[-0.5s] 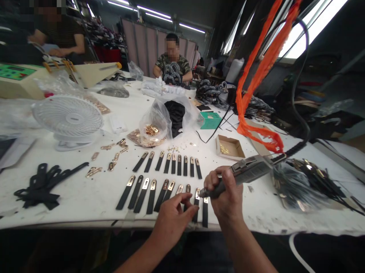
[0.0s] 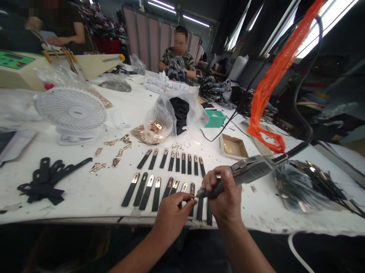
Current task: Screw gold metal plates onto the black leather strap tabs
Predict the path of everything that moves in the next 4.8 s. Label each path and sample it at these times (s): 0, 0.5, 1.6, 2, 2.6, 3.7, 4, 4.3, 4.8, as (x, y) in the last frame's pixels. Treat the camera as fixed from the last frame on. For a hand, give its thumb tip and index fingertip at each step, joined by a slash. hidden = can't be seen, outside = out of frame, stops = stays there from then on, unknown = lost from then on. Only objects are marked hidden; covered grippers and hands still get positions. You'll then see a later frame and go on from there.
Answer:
grey electric screwdriver: (241, 173) (233, 172) (197, 151) (194, 150) (189, 153) (179, 153) (191, 150) (238, 152) (232, 159)
left hand: (194, 200)/(196, 201) (190, 199)/(192, 202) (172, 185)/(172, 186) (171, 184)/(170, 187) (170, 185)/(170, 188) (169, 187)/(170, 189) (169, 186)/(169, 190) (171, 184)/(173, 185) (173, 187)/(176, 188)
right hand: (224, 171)/(218, 180) (214, 170)/(211, 180) (181, 150)/(181, 158) (179, 149)/(178, 156) (174, 152)/(175, 160) (162, 158)/(168, 166) (176, 153)/(177, 159) (226, 148)/(223, 153) (219, 156)/(218, 161)

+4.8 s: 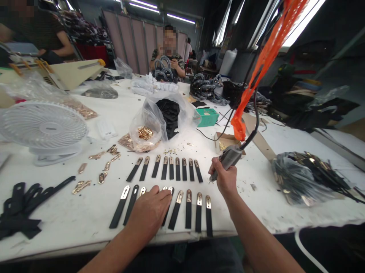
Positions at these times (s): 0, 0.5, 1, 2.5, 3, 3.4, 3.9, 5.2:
grey electric screwdriver: (227, 161) (220, 160) (204, 162) (200, 160) (192, 160) (187, 162) (178, 165) (235, 160)
left hand: (167, 199)/(171, 200) (171, 199)/(174, 196) (177, 196)/(176, 200) (169, 199)/(171, 199) (169, 200)/(171, 201) (169, 200)/(171, 203) (169, 201)/(171, 203) (169, 198)/(173, 198)
right hand: (213, 159)/(213, 164) (207, 157)/(205, 165) (187, 163)/(185, 173) (183, 160)/(182, 167) (176, 161)/(177, 169) (171, 163)/(173, 171) (161, 171)/(167, 177) (221, 155)/(222, 158)

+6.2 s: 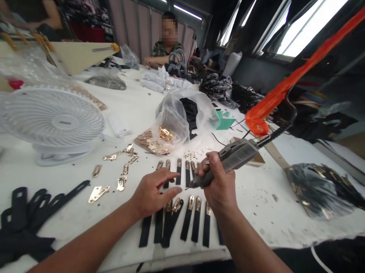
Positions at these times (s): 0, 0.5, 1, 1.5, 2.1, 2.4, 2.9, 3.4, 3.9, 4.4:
grey electric screwdriver: (229, 160) (221, 162) (222, 161) (223, 162) (227, 164) (222, 172) (203, 170) (199, 169) (197, 168) (194, 168)
left hand: (179, 187)/(180, 178) (182, 194)/(184, 191) (182, 192)/(184, 191) (183, 192)/(184, 192) (182, 191)/(180, 192) (175, 218)/(177, 221) (171, 219)/(172, 222) stops
right hand: (214, 153)/(210, 157) (206, 155)/(204, 159) (208, 154)/(206, 159) (209, 155)/(205, 160) (211, 158)/(209, 162) (204, 167)/(204, 170) (184, 168)/(185, 170) (180, 168)/(182, 170) (178, 168)/(180, 170) (175, 167)/(179, 171)

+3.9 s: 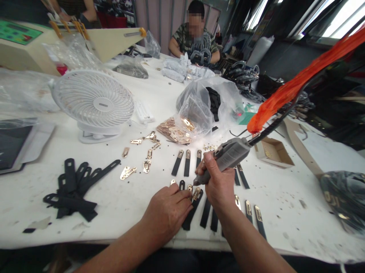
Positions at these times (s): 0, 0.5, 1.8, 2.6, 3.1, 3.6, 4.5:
grey electric screwdriver: (225, 158) (222, 157) (232, 167) (224, 158) (215, 158) (209, 161) (263, 170)
left hand: (192, 203)/(194, 205) (192, 203)/(193, 206) (193, 201)/(194, 205) (191, 200)/(193, 204) (190, 200)/(191, 205) (190, 199)/(192, 204) (194, 227)/(201, 227)
right hand: (206, 155)/(205, 158) (203, 154)/(203, 159) (208, 164)/(209, 169) (201, 154)/(202, 159) (190, 159)/(193, 163) (185, 168)/(194, 177) (236, 177)/(224, 178)

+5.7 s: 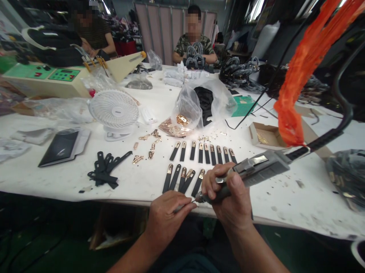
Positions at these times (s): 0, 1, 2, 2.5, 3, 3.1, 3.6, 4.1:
grey electric screwdriver: (250, 172) (220, 139) (183, 136) stops
left hand: (194, 203)/(193, 206) (167, 173)/(166, 170) (169, 172)/(170, 174) (169, 172)/(170, 173) (168, 172)/(170, 174) (168, 172)/(169, 174) (169, 172)/(170, 174) (169, 171)/(170, 167)
right hand: (233, 175)/(220, 177) (200, 138)/(198, 147) (167, 136)/(173, 143) (165, 138)/(170, 145) stops

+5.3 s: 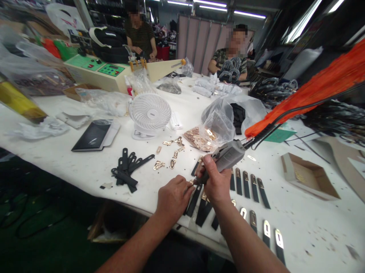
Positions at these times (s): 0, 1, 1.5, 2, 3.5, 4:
grey electric screwdriver: (222, 159) (223, 159) (219, 156) (215, 157) hidden outside
left hand: (192, 186)/(191, 190) (193, 187)/(191, 190) (192, 186)/(192, 189) (191, 187)/(192, 190) (187, 185)/(190, 188) (193, 182)/(191, 179)
right hand: (205, 156)/(205, 164) (206, 156)/(207, 165) (202, 152)/(205, 160) (198, 154)/(200, 162) unknown

